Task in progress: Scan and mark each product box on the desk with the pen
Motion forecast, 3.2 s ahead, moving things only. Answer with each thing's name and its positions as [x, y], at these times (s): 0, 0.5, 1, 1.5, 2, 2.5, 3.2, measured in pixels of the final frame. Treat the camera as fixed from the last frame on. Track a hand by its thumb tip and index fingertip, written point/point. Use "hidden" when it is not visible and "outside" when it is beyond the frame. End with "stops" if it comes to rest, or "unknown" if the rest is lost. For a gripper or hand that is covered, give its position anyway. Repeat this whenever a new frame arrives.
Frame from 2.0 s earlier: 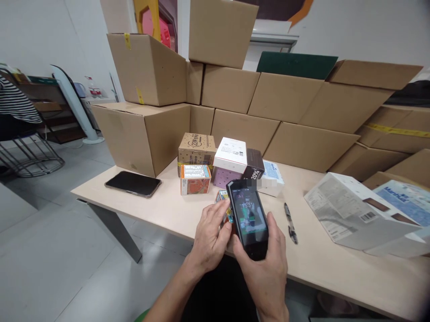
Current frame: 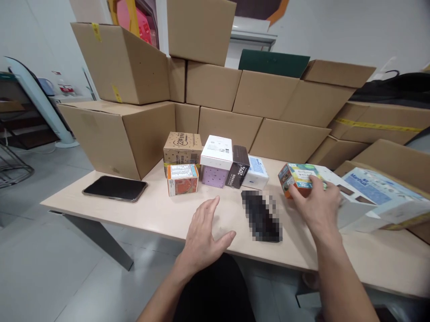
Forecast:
small orange box with colorful green and blue top: [300, 180] [294, 183] [285, 185] stops
white and blue tissue pack: [256, 172] [256, 172] [255, 171] [255, 210] [217, 214] [216, 212] [218, 204]
left hand: [229, 231]/[218, 197] [227, 229]/[224, 202] [224, 227]/[221, 202] [197, 212]/[194, 198] [191, 201]/[192, 189] [186, 208]/[187, 193] [188, 208]/[190, 195]
right hand: [291, 183]/[311, 176] [268, 176]/[269, 170] [248, 173]/[256, 167] [258, 230]/[274, 209] [220, 237]/[232, 213] [243, 222]/[246, 201] [241, 218]/[245, 201]

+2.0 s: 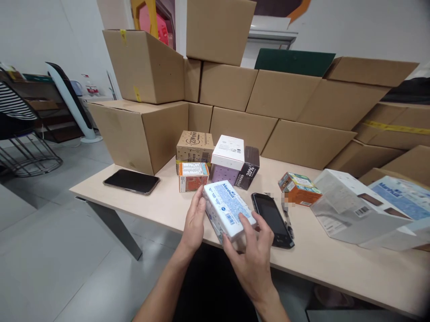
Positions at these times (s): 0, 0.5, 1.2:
white and blue tissue pack: [228, 211] [228, 210] [229, 202]
right hand: [229, 236]/[242, 213] [254, 223]/[257, 203] [251, 220]/[256, 203]

